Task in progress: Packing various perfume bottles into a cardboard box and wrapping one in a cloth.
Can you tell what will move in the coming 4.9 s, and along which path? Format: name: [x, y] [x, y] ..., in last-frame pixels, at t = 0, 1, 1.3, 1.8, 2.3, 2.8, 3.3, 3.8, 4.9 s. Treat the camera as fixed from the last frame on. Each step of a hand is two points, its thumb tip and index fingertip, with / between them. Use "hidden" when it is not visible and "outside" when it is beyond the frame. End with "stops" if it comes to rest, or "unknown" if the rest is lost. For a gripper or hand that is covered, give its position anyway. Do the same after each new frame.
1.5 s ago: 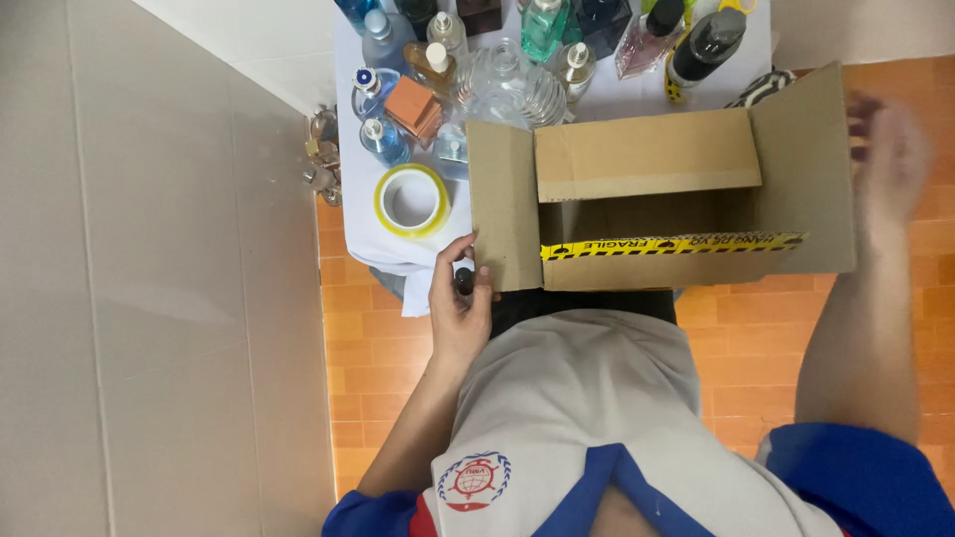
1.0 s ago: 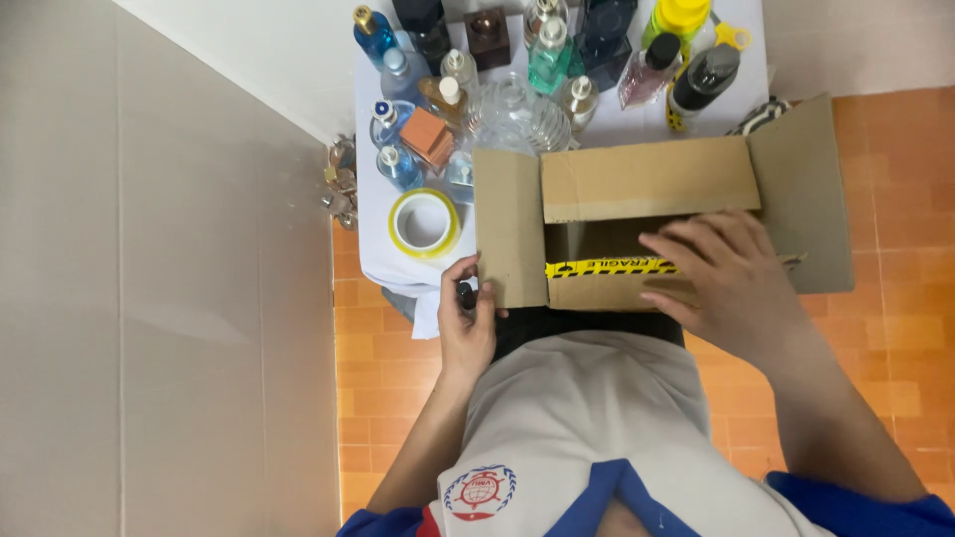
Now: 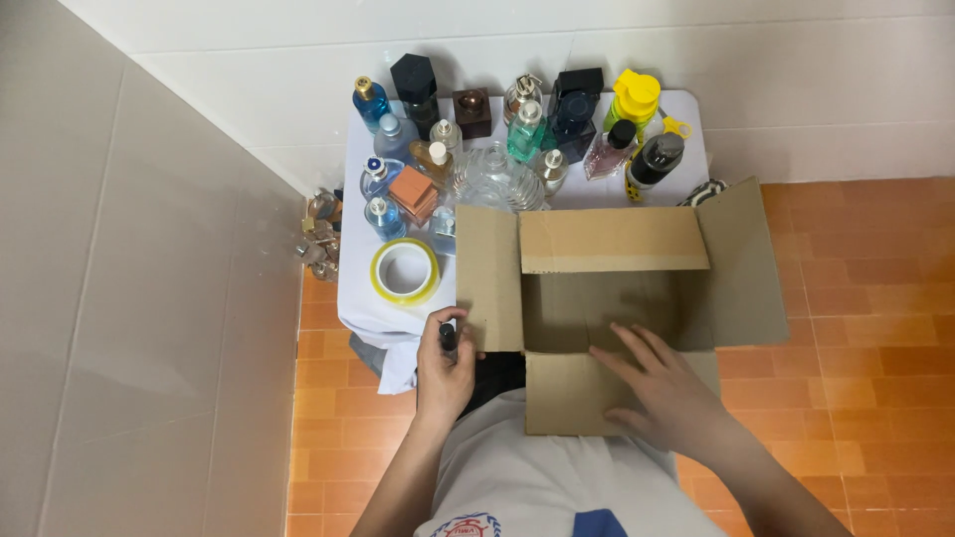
slim clear perfume vial with black cap: [449, 342] [568, 339] [558, 311] [571, 310] [564, 302] [554, 303] [555, 297] [550, 293] [527, 301]
left hand: [465, 332]/[467, 316] [582, 361]/[596, 317] [565, 330]/[574, 295] [575, 317]/[581, 285] [563, 320]/[570, 281] [563, 299]/[554, 271] [556, 294]/[559, 239] [521, 268]/[521, 223] [520, 269]/[514, 241]
right hand: [605, 415]/[593, 352] [571, 389]/[559, 354] [572, 348]/[557, 315] [599, 284]/[597, 249] [585, 280]/[578, 240] [574, 281]/[561, 265] [556, 308]/[558, 301] [548, 304]/[557, 277] [524, 313]/[529, 272]

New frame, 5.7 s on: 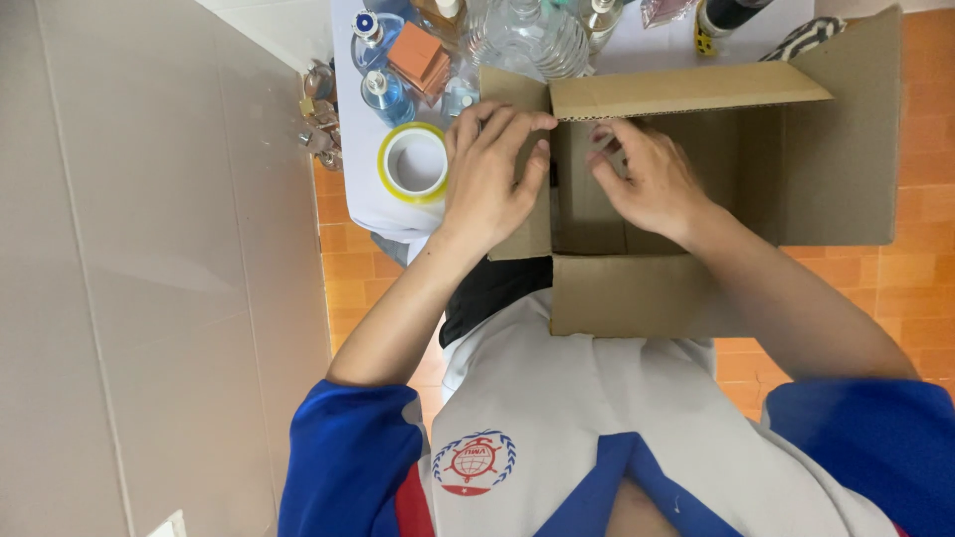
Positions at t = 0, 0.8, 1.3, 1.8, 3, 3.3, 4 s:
blue-gray rectangular perfume bottle: [461, 100] [461, 100] [461, 100] [461, 100] [477, 76] [649, 173] [645, 187]
left hand: [541, 149]/[552, 129] [408, 15]/outside outside [428, 71]/[471, 61] [469, 109]/[476, 56] [636, 176]/[717, 89] [666, 178]/[691, 138]
right hand: [587, 156]/[592, 141] [559, 176]/[556, 131] [640, 135]/[624, 87] [657, 106]/[640, 56] [669, 112]/[652, 69] [666, 106]/[655, 70] [677, 171]/[660, 116]

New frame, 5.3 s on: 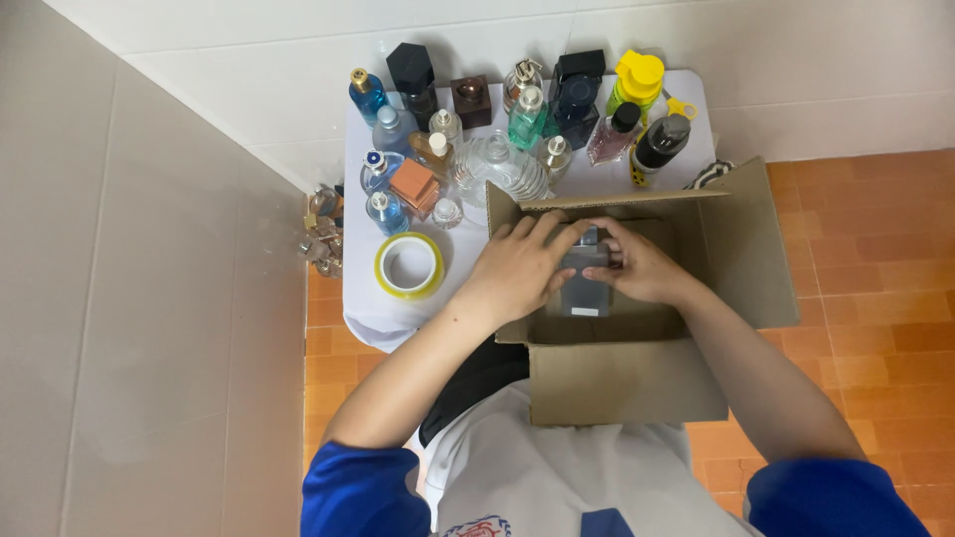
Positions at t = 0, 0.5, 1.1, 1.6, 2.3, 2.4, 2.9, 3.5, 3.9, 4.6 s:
blue-gray rectangular perfume bottle: [586, 276] [583, 278] [572, 291] [570, 304] [563, 306] stops
left hand: [571, 272]/[584, 225] [554, 270]/[575, 227] [559, 266]/[577, 228] [560, 265]/[577, 228] [556, 262]/[574, 230] [555, 262]/[575, 231] [555, 261]/[577, 230] [546, 255]/[567, 224] [540, 254]/[562, 222] [542, 260]/[556, 224]
right hand: [586, 273]/[580, 226] [583, 266]/[584, 226] [569, 274]/[575, 243] [562, 289]/[563, 252] [564, 293]/[570, 259] [557, 290]/[566, 252] [546, 309]/[565, 260] [553, 320]/[558, 256] [552, 325]/[560, 262] [638, 162]/[644, 146]

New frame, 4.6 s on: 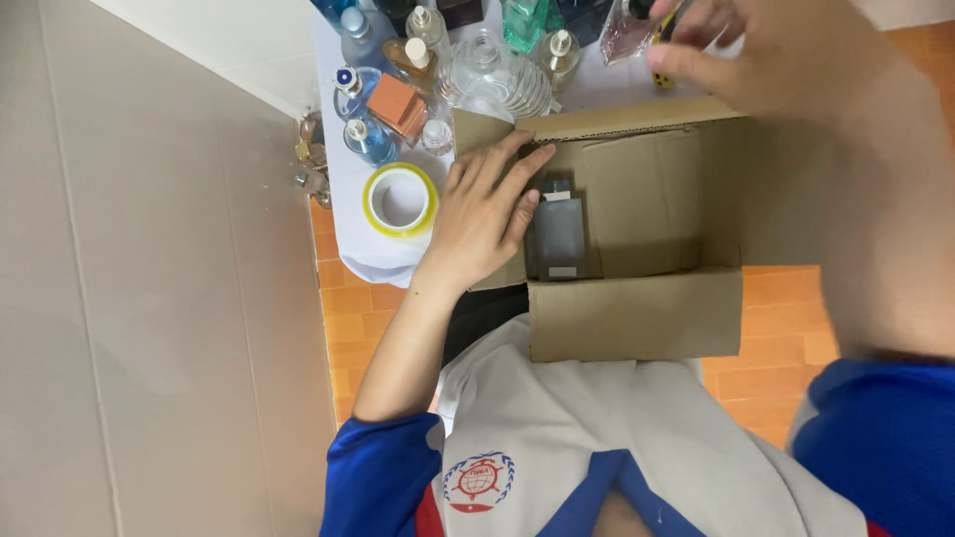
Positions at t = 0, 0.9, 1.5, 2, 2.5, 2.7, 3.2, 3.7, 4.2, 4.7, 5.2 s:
pink perfume bottle with black cap: [628, 34] [629, 30] [640, 15] outside [691, 196] [646, 237] [615, 236] [611, 220] [608, 220] [604, 232] [600, 227]
left hand: [534, 194]/[550, 149] [518, 205]/[527, 164] [520, 207]/[527, 165] [527, 208]/[533, 163] [537, 202]/[539, 168] [538, 199]/[541, 158] [536, 196]/[544, 157] [538, 194]/[546, 152] [540, 186]/[547, 146] [543, 184]/[549, 144] [545, 179]/[546, 138]
right hand: [654, 59]/[663, 35] [636, 43]/outside [647, 20]/outside outside [709, 189]/[715, 128] [665, 223]/[665, 181] [625, 216]/[620, 163] [618, 205]/[614, 154] [610, 204]/[608, 159] [597, 212]/[601, 178] [599, 209]/[595, 173]

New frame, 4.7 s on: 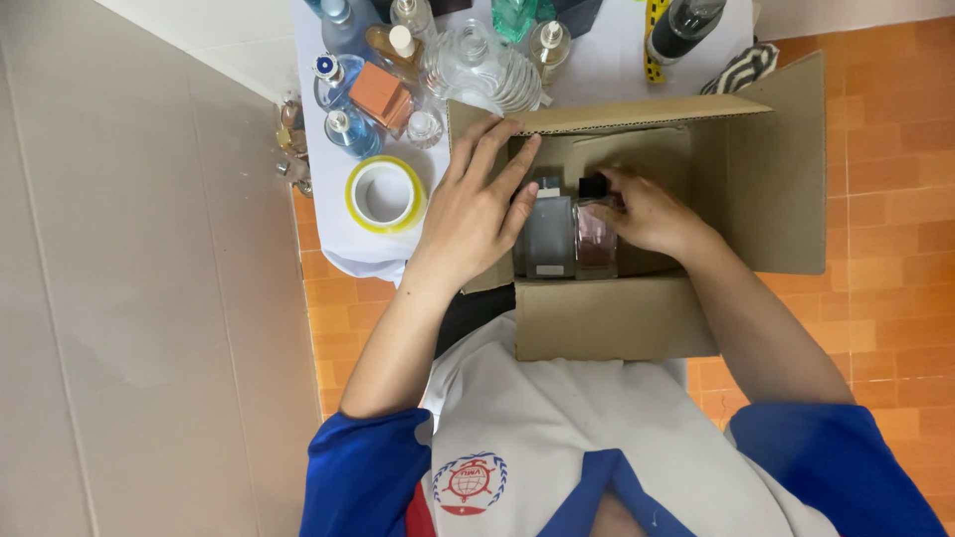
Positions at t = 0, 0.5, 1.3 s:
right hand: [588, 208]/[592, 173] [590, 206]/[586, 168] [567, 203]/[563, 157]

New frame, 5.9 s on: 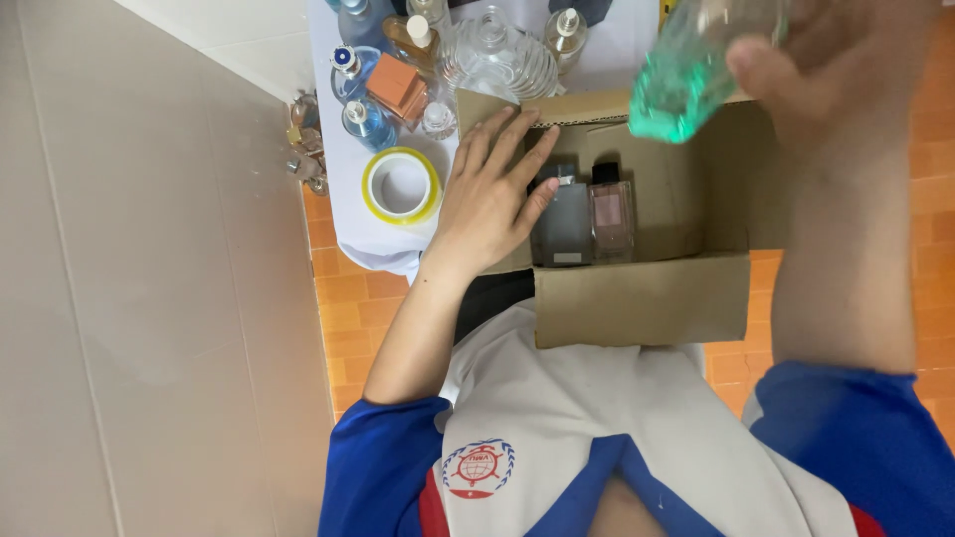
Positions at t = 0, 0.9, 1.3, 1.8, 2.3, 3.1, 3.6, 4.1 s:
green glass perfume bottle: [694, 67] [656, 189] [656, 196] [651, 211] stops
left hand: [555, 182]/[555, 129] [561, 185]/[555, 121] [560, 184]/[554, 121] [562, 182]/[556, 118] [561, 181]/[555, 117] [556, 179]/[553, 121] [542, 182]/[550, 141] [498, 170]/[521, 140]
right hand: [733, 29]/outside [653, 183]/[662, 127] [658, 179]/[662, 131] [652, 186]/[649, 148] [653, 193]/[647, 147] [646, 189]/[636, 159] [646, 190]/[637, 155] [645, 203]/[640, 161]

